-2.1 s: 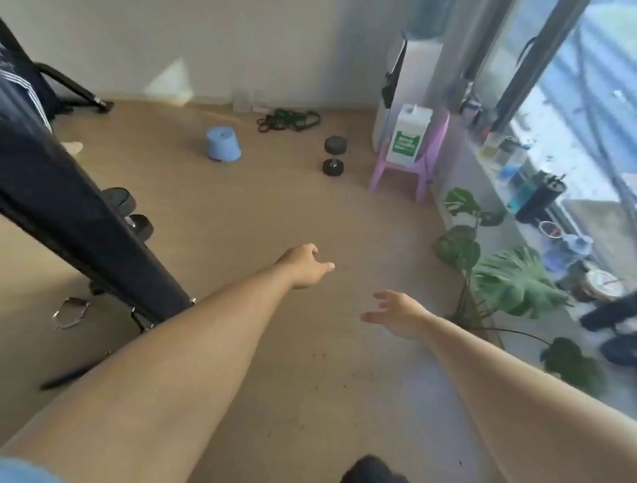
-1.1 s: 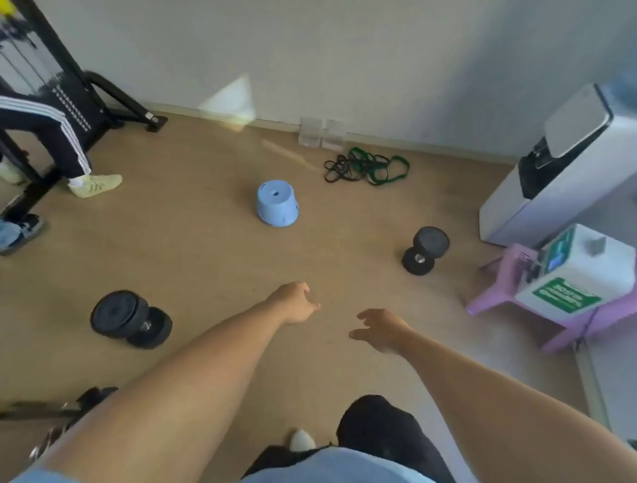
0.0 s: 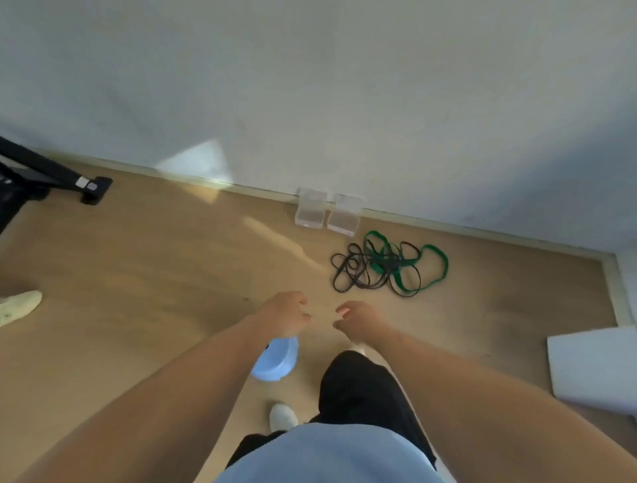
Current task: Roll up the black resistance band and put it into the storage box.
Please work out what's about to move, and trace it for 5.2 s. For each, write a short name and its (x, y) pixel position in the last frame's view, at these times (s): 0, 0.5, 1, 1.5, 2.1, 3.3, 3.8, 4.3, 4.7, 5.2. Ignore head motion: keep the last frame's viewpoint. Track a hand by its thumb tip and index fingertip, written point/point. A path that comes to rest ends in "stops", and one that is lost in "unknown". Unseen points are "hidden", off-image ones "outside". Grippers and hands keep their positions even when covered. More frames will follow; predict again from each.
wide black resistance band: (362, 268) (362, 268) (362, 268) (358, 267) (334, 234) (361, 209) (351, 208) (324, 230) (328, 235) (337, 235)
left hand: (310, 317)/(302, 302) (349, 204)/(344, 204) (333, 235)/(333, 235) (336, 233)/(339, 229) (328, 237)/(336, 217) (336, 197)/(334, 200) (326, 186)/(322, 189) (340, 221)/(337, 218) (342, 212)/(333, 216) (333, 213)/(332, 212)
right hand: (334, 325)/(338, 315) (358, 219)/(352, 219) (343, 252)/(344, 251) (355, 257)/(355, 259) (330, 219)/(332, 215) (367, 219)/(368, 221) (366, 234)/(368, 228) (325, 227)/(332, 223) (322, 226)/(332, 225) (327, 227)/(336, 224)

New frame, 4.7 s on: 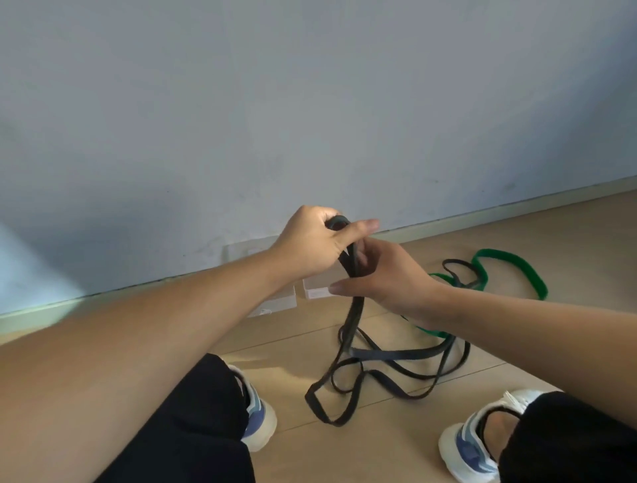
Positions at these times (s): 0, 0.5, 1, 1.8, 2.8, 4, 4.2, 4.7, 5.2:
wide black resistance band: (353, 309) (374, 299) (346, 286) (342, 288) (354, 263) (357, 275) (355, 278) (369, 267) (376, 282)
left hand: (377, 218)/(350, 246) (344, 239)/(338, 239) (358, 241)/(339, 230) (356, 247)/(335, 244) (353, 218)/(352, 233) (361, 238)/(354, 262) (354, 249)/(351, 275) (359, 235)/(354, 251) (375, 241)/(351, 262)
right hand: (331, 289)/(355, 274) (347, 286)/(368, 265) (342, 271)/(359, 251) (341, 275)/(344, 258) (356, 243)/(350, 217) (353, 253)/(346, 222) (347, 267)/(342, 211) (351, 250)/(362, 156) (358, 249)/(354, 165)

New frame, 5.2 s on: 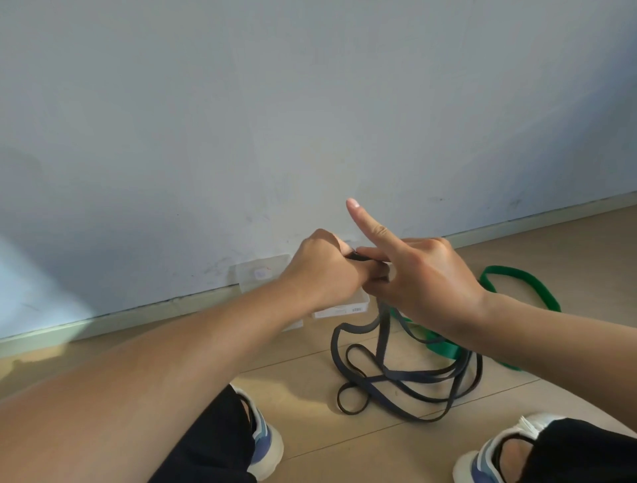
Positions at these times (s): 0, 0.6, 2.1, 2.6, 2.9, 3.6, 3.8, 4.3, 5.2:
wide black resistance band: (382, 307) (369, 284) (390, 284) (380, 301) (373, 275) (377, 291) (376, 272) (384, 298) (386, 296)
left hand: (380, 265)/(357, 287) (374, 247)/(378, 267) (378, 252)/(377, 268) (392, 262)/(377, 279) (367, 258)/(362, 288) (377, 254)/(370, 274) (376, 255)/(375, 273) (389, 260)/(367, 284) (392, 263)/(358, 283)
right hand: (363, 274)/(357, 194) (351, 270)/(359, 204) (358, 265)/(355, 245) (353, 273)/(352, 245) (350, 290)/(345, 242) (354, 279)/(351, 242) (356, 280)/(350, 245) (365, 272)/(354, 254) (372, 266)/(357, 259)

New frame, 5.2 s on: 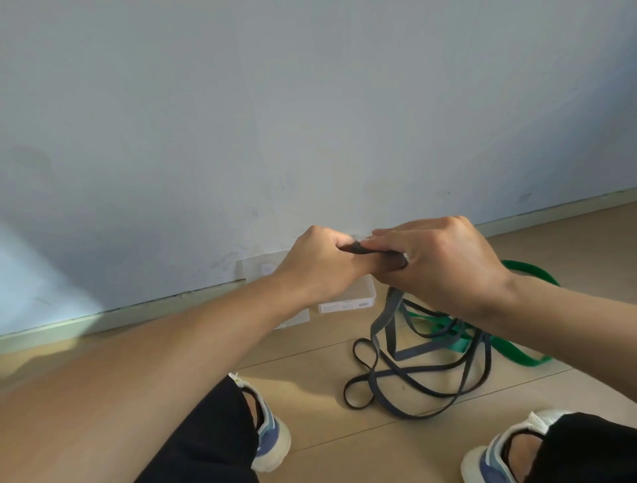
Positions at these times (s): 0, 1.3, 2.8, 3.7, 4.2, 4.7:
wide black resistance band: (393, 289) (394, 295) (339, 198) (341, 222) (371, 247) (381, 240)
left hand: (399, 255)/(365, 276) (398, 256)/(373, 283) (331, 168)/(350, 208) (346, 199)/(343, 237) (382, 226)/(384, 259) (395, 227)/(395, 258)
right hand: (380, 259)/(364, 251) (373, 269)/(364, 253) (382, 321)/(390, 325) (417, 350)/(412, 313) (360, 272)/(371, 231) (369, 249)/(366, 243)

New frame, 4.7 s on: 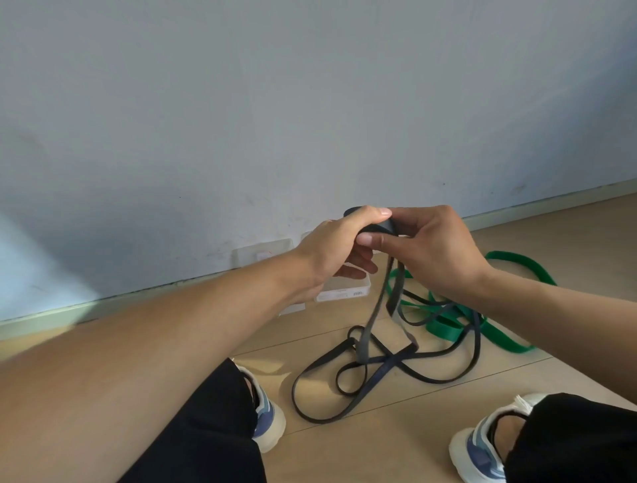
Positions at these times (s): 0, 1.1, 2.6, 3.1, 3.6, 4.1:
wide black resistance band: (374, 225) (365, 232) (366, 231) (365, 222) (370, 227) (360, 227)
left hand: (388, 212)/(388, 243) (373, 214)/(378, 247) (383, 223)/(381, 252) (366, 198)/(381, 253) (384, 211)/(384, 256) (374, 204)/(365, 258)
right hand: (362, 234)/(359, 228) (362, 253)/(354, 216) (353, 247)/(353, 208) (358, 233)/(358, 222) (353, 241)/(350, 207) (355, 248)/(356, 238)

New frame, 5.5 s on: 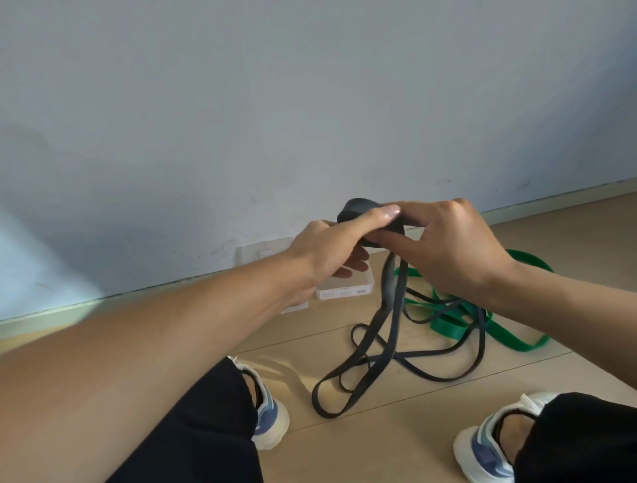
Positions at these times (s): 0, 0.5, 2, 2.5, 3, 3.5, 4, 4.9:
wide black resistance band: (370, 222) (368, 206) (365, 224) (362, 244) (365, 234) (360, 248) (358, 258) (366, 241)
left hand: (394, 206)/(380, 244) (358, 172)/(372, 247) (354, 194)/(357, 214) (372, 242)/(358, 236) (361, 238)/(348, 227) (369, 246)/(357, 235) (385, 247)/(366, 236) (370, 213)/(367, 225)
right hand: (372, 225)/(371, 224) (365, 224)/(369, 230) (376, 229)/(395, 221) (378, 247)/(396, 225) (384, 245)/(401, 235) (373, 256)/(397, 236) (373, 266)/(394, 246) (386, 233)/(407, 224)

